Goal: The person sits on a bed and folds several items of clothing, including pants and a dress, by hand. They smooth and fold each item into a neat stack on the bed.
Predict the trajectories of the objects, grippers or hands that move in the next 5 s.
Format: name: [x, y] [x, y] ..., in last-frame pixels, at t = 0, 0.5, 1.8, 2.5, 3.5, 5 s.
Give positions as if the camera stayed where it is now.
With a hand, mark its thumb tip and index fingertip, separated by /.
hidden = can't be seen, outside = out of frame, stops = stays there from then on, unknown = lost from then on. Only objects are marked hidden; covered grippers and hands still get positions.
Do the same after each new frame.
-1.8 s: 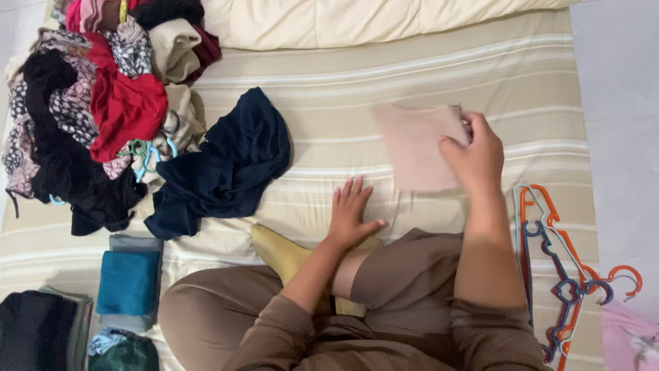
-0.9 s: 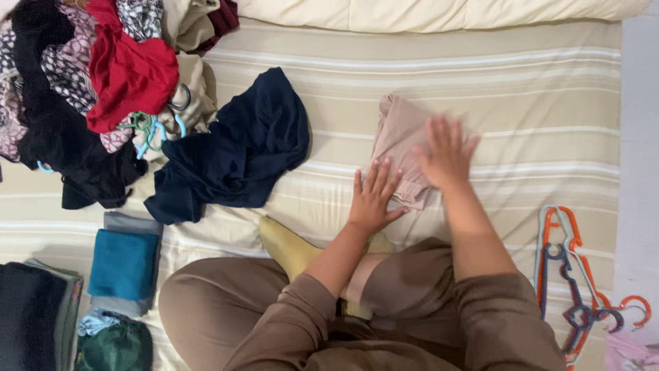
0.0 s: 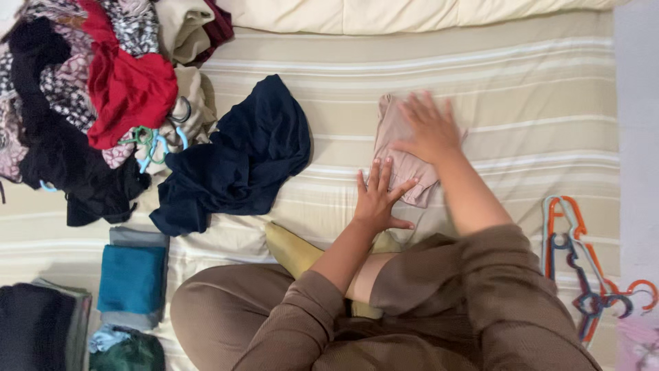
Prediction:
pale pink pants: [410, 147] [407, 144] [203, 276] [162, 322] [163, 333] [156, 330]
navy dress with embroidered flowers: [239, 160] [239, 160] [239, 160] [239, 160] [243, 155] [347, 244]
left hand: [410, 229]/[416, 177] [402, 240]/[403, 193] [175, 332]/[154, 317] outside/[79, 367] [168, 335]/[129, 332] [340, 331]/[337, 327]
right hand: [393, 148]/[404, 103] [443, 124]/[456, 121] [210, 269]/[194, 233] [181, 331]/[181, 317] [240, 189]/[230, 152] [360, 293]/[369, 232]

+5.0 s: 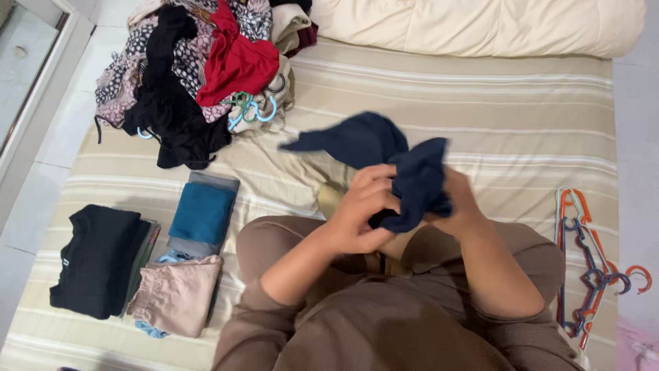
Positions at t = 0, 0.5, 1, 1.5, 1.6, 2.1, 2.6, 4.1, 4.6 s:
navy dress with embroidered flowers: [396, 167] [436, 146] [396, 137] [395, 130] [393, 127] [390, 133] [386, 128] [428, 151] [423, 147]
left hand: [390, 225]/[394, 211] [394, 223]/[395, 206] [366, 199]/[362, 188] [383, 198]/[377, 174] [388, 191]/[382, 172] [368, 181]/[366, 179] [385, 196]/[381, 189] [340, 168]/[342, 158] [331, 156]/[332, 148]
right hand: [401, 210]/[416, 157] [451, 8]/outside [379, 220]/[384, 194] [386, 191]/[392, 162] [390, 188]/[399, 158] [419, 177]/[423, 178] [390, 186]/[393, 181] [557, 179]/[570, 186] [556, 183]/[572, 186]

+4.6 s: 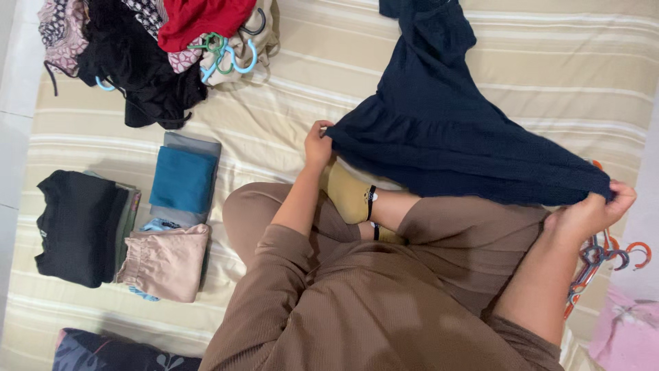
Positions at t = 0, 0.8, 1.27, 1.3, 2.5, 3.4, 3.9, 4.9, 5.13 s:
navy dress with embroidered flowers: [438, 115] [419, 136] [408, 155] [407, 158] [396, 95] [406, 118] [410, 126] stops
left hand: [331, 131]/[332, 122] [211, 63]/[230, 65] [257, 163]/[272, 155] [255, 176]/[272, 167] [256, 181]/[261, 175] [302, 185]/[298, 176] [367, 202]/[371, 188] [368, 205]/[371, 204] [368, 210]/[371, 208]
right hand: [594, 181]/[614, 188] [589, 171]/[593, 159] [602, 177]/[595, 167] [607, 181]/[598, 171] [562, 176]/[549, 160] [527, 198]/[532, 183] [425, 203]/[423, 190] [425, 198]/[425, 203] [425, 201]/[423, 202]

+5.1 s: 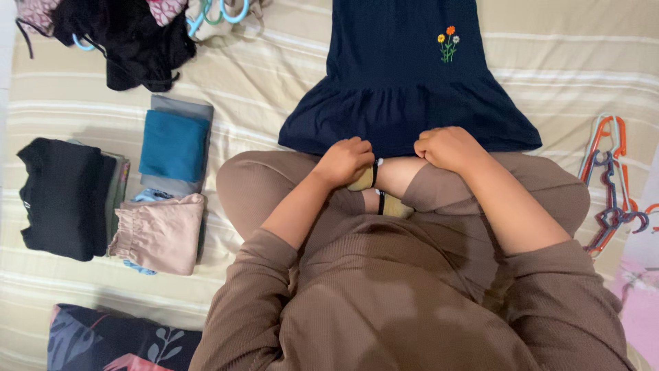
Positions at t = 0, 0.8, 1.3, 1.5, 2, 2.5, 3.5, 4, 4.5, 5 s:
navy dress with embroidered flowers: [408, 67] [392, 40] [409, 48] [409, 51] [412, 70] [418, 69] [436, 88] [446, 83] outside [405, 62]
left hand: [366, 164]/[370, 161] [306, 111]/[296, 98] [314, 119]/[308, 111] [311, 123]/[308, 118] [305, 130]/[300, 120] [301, 136]/[291, 123] [256, 132]/[252, 126] outside unknown
right hand: [427, 151]/[425, 153] [372, 66]/[377, 60] outside outside [485, 2]/outside [447, 53]/[466, 44] [545, 26]/[547, 17] outside [650, 21]/outside [501, 159]/[491, 151]

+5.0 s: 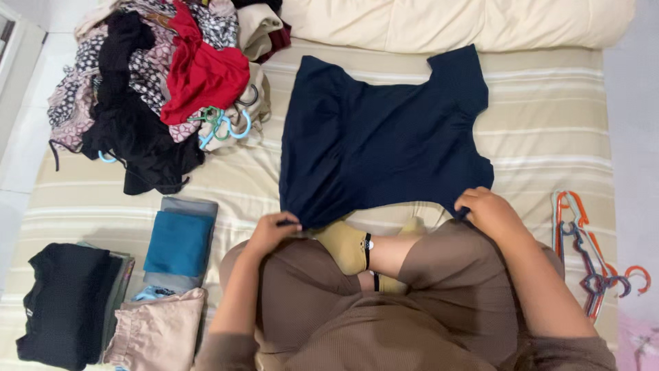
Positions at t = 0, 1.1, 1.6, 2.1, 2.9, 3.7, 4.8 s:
navy dress with embroidered flowers: [381, 142] [382, 136] [380, 135] [382, 132] [388, 127] [404, 109] [385, 147]
left hand: [298, 227]/[295, 223] [291, 170]/[277, 161] [275, 170]/[261, 153] [270, 171]/[257, 158] [247, 157]/[231, 136] [224, 44]/[189, 23] [282, 203]/[271, 179]
right hand: [471, 214]/[461, 207] [474, 163]/[480, 161] [478, 154]/[482, 143] [495, 136]/[497, 125] [530, 131]/[531, 125] [606, 54]/[621, 36] [498, 175]/[504, 160]

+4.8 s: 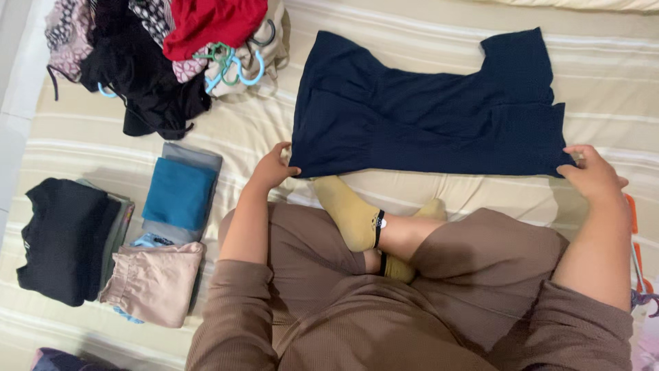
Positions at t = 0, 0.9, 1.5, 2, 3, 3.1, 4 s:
navy dress with embroidered flowers: [424, 118] [423, 122] [425, 125] [435, 127] stops
left hand: [297, 174]/[287, 144] [324, 106]/[330, 91] [300, 120]/[299, 114] [387, 150]/[395, 134] [473, 151]/[484, 136] [475, 162]/[484, 142] [330, 159]/[305, 122]
right hand: [557, 170]/[570, 152] [442, 148]/[440, 134] [444, 139]/[445, 135] [524, 127]/[521, 124] [510, 137]/[521, 115] [489, 149]/[495, 123] [453, 157]/[455, 126]

